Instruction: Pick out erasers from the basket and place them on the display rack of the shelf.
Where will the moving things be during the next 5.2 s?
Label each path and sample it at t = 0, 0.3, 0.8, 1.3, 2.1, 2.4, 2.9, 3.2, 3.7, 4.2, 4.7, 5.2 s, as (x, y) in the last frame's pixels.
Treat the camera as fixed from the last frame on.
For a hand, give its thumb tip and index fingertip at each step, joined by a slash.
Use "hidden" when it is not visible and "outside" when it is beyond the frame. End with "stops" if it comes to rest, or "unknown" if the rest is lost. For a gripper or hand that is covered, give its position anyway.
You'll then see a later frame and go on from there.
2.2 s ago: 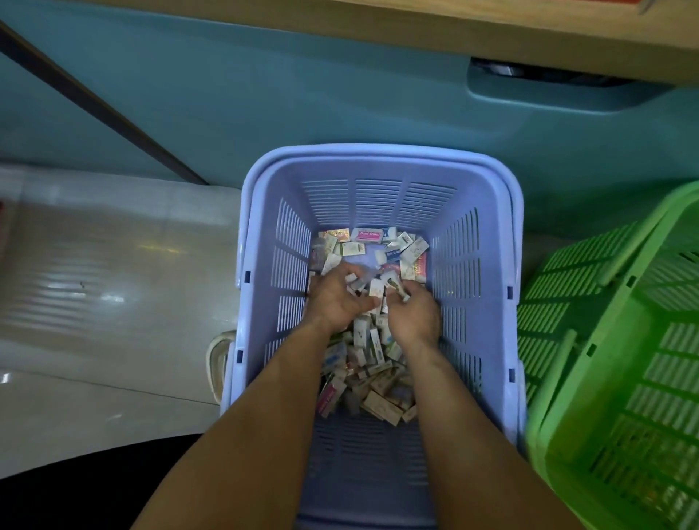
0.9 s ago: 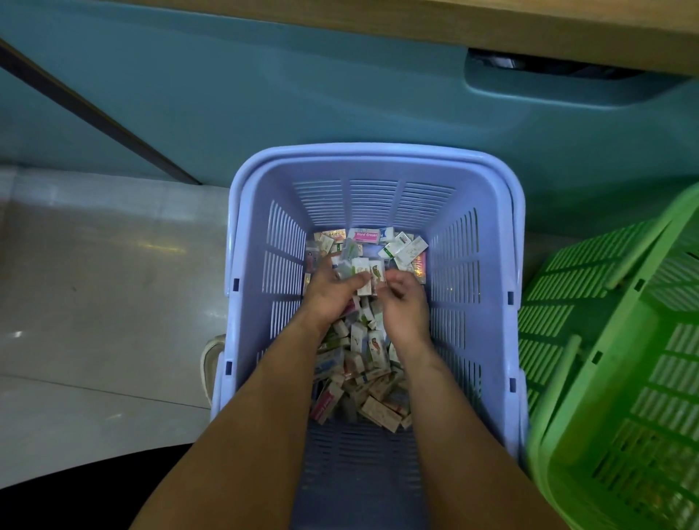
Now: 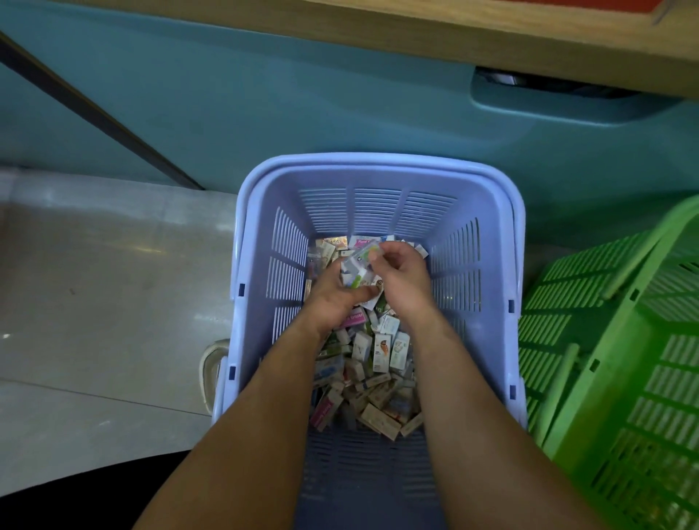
shiny greenish wrapped eraser: (369, 255) (403, 256) (493, 299) hidden outside hidden outside outside outside stops
white eraser with green picture: hidden hidden (427, 318) outside outside outside outside outside outside hidden outside outside
left hand: (379, 292)/(372, 267) (376, 287)/(368, 266) (491, 346)/(484, 280) unknown
right hand: (370, 253)/(372, 249) (409, 240)/(405, 228) (531, 312)/(532, 285) unknown

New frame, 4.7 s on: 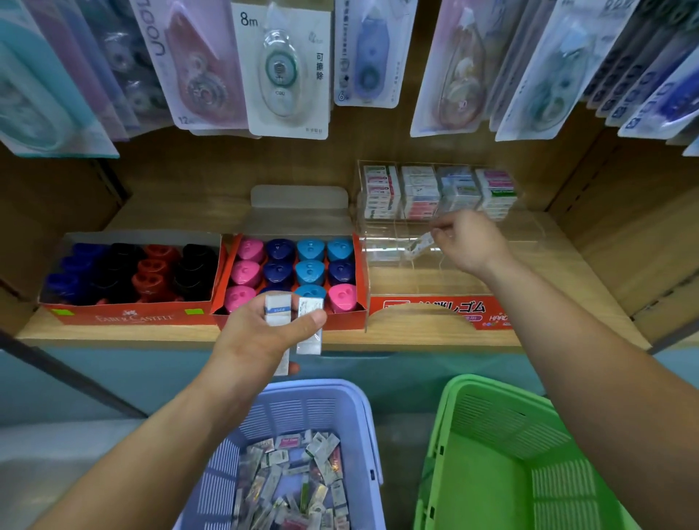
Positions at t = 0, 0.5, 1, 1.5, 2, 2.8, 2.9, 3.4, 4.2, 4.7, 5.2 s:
white eraser with small print: (310, 326) (317, 321) (348, 309) (482, 257) (456, 245) (464, 254) stops
white eraser with cartoon: hidden hidden hidden hidden (374, 271) (411, 298) (419, 289) (422, 325) (469, 229) (461, 231) (462, 240)
white eraser with blue stripe: (278, 319) (272, 323) (285, 334) (329, 318) (360, 262) (390, 293) (386, 294) (375, 328) (342, 274) (355, 279) (357, 280)
left hand: (320, 309)/(311, 303) (321, 308)/(312, 305) (330, 319)/(324, 322) (348, 354)/(353, 315) (391, 268)/(385, 259) (410, 278)/(415, 282) (400, 279)/(413, 282) (390, 329)/(396, 322) (343, 279)/(355, 270) (360, 288)/(370, 278) (361, 289)/(358, 277)
right hand: (438, 231)/(430, 227) (319, 345)/(316, 315) (340, 325)/(350, 294) (484, 263)/(490, 249) (473, 232)/(465, 230) (417, 289)/(415, 287) (427, 284)/(419, 285) (426, 304)/(418, 306) (479, 222)/(481, 212) (471, 220)/(468, 215) (488, 225)/(480, 209)

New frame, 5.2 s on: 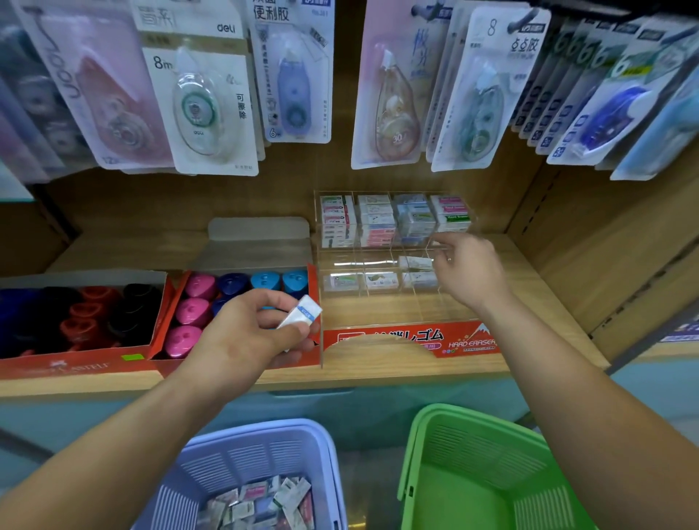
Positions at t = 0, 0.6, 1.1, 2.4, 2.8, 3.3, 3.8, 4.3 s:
white eraser with blue stripe: (300, 316) (330, 326) (329, 333) (341, 250) (335, 248) (332, 281) hidden hidden
left hand: (306, 325)/(305, 311) (316, 339)/(320, 307) (323, 344)/(312, 327) (287, 311)/(276, 294) (262, 308)/(259, 296) (232, 494)/(236, 465) outside outside
right hand: (442, 250)/(434, 235) (349, 322)/(344, 306) (347, 335)/(348, 312) (352, 245)/(348, 235) (342, 243)/(342, 234) (317, 454)/(319, 436) outside outside

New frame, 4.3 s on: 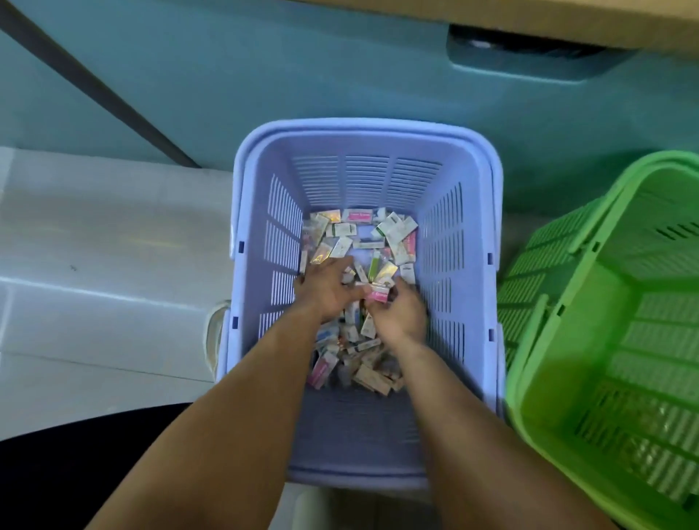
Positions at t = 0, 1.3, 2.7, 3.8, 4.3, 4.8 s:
handful of white erasers: hidden (357, 267) (359, 242) (359, 250) stops
left hand: (372, 287)/(352, 260) (369, 283)/(359, 253) (364, 242)/(360, 233) (373, 231)/(371, 237) (379, 238)/(370, 235) (378, 247)/(364, 237)
right hand: (367, 299)/(377, 283) (374, 298)/(380, 265) (372, 267)/(382, 245) (379, 244)/(385, 243) (384, 249)/(386, 253) (373, 257)/(375, 246)

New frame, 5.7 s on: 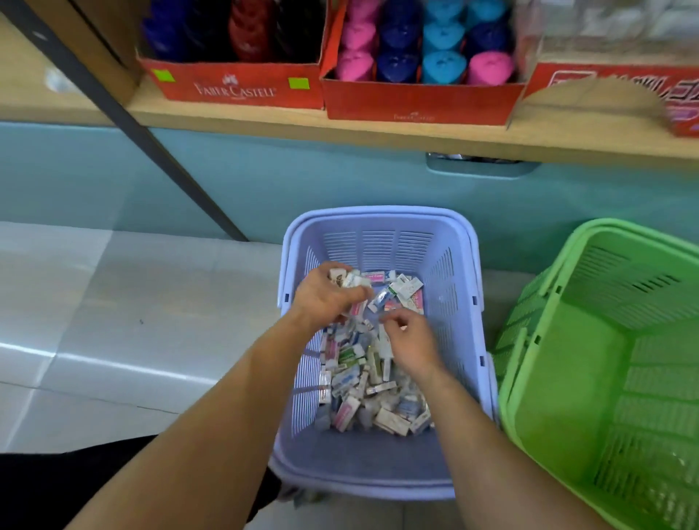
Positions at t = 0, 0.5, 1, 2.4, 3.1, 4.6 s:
white eraser with black mark: (384, 337) (510, 258) (584, 207) outside outside outside
pink and white eraser: hidden (406, 277) (500, 207) hidden (535, 45) outside
handful of white erasers: (349, 284) (402, 222) (496, 149) (496, 16) (492, 9) (608, 21)
left hand: (372, 291)/(353, 273) (450, 249)/(436, 208) (569, 166)/(532, 122) (555, 22)/outside outside (681, 13)/(639, 1)
right hand: (387, 323)/(375, 320) (517, 287)/(524, 227) (642, 224)/(662, 182) outside (536, 61)/(555, 17) outside

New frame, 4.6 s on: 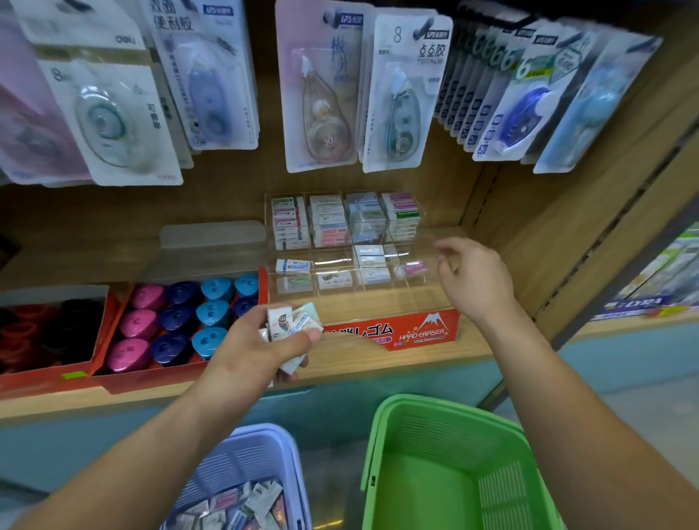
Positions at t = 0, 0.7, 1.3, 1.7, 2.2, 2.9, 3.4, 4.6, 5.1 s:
pale green eraser: (309, 315) (284, 322) (324, 329) (351, 291) (337, 252) (373, 266) (365, 272) stops
white eraser with grey print: hidden (258, 369) (230, 358) (246, 343) (248, 315) (263, 312) (261, 326) (377, 268) (367, 249)
handful of white erasers: (284, 331) (234, 353) (207, 342) (224, 329) (227, 304) (244, 301) (232, 308) (239, 326) (255, 315)
left hand: (317, 328)/(304, 312) (275, 366)/(277, 330) (248, 347)/(245, 323) (263, 330)/(258, 310) (262, 301)/(253, 288) (279, 299)/(269, 290) (273, 304)/(271, 302) (261, 324)/(262, 314) (263, 322)/(270, 305)
right hand: (444, 257)/(436, 242) (304, 315)/(296, 319) (318, 320)/(317, 315) (360, 297)/(352, 278) (346, 254)/(349, 240) (379, 253)/(371, 251) (288, 311)/(271, 300) (380, 252)/(376, 247) (370, 241)/(377, 243)

